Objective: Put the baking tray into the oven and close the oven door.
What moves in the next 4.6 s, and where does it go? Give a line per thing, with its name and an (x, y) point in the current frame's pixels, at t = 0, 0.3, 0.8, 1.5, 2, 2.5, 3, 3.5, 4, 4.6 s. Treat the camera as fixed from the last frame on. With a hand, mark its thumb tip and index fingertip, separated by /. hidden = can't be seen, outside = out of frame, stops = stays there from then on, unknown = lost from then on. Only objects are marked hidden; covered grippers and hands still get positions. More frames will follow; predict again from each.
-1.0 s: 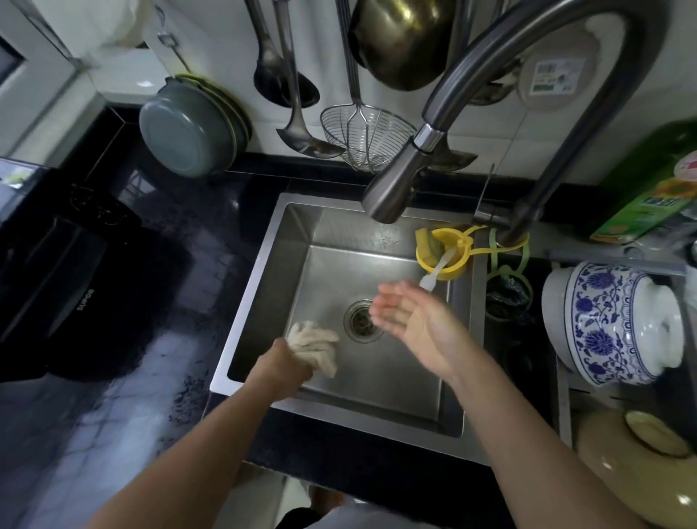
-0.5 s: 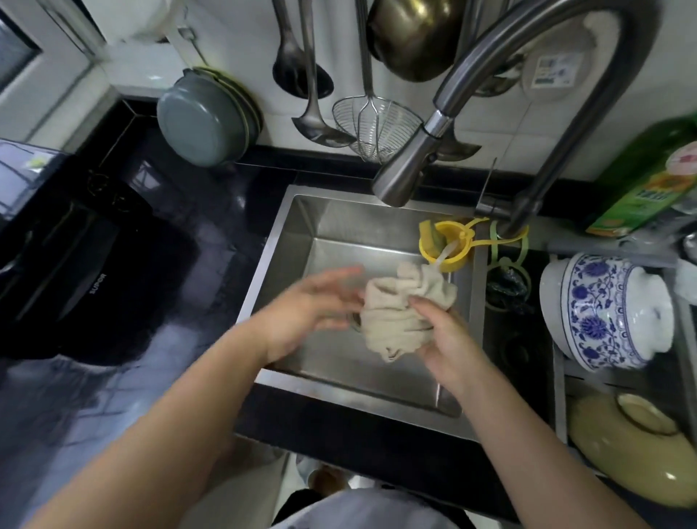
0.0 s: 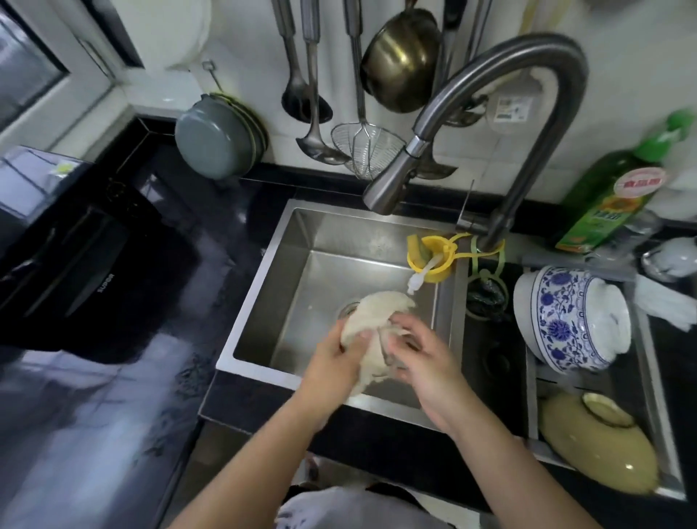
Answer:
cream dishcloth: (376, 333) (329, 323) (305, 309) (331, 367) (344, 393) (370, 414) (337, 410) (351, 391) stops
left hand: (367, 326)/(368, 318) (258, 315)/(296, 308) (205, 334)/(237, 282) (126, 451)/(119, 400) (289, 415)/(289, 384) (334, 439)/(339, 397) (308, 429)/(299, 388) (231, 411)/(232, 384) (9, 335)/outside outside
right hand: (385, 332)/(383, 315) (381, 312)/(379, 303) (332, 311)/(312, 307) (342, 401)/(341, 350) (391, 386)/(400, 360) (386, 486)/(409, 441) (361, 440)/(368, 393) (299, 365)/(305, 375) (117, 309)/(120, 307) (39, 259)/(68, 239)

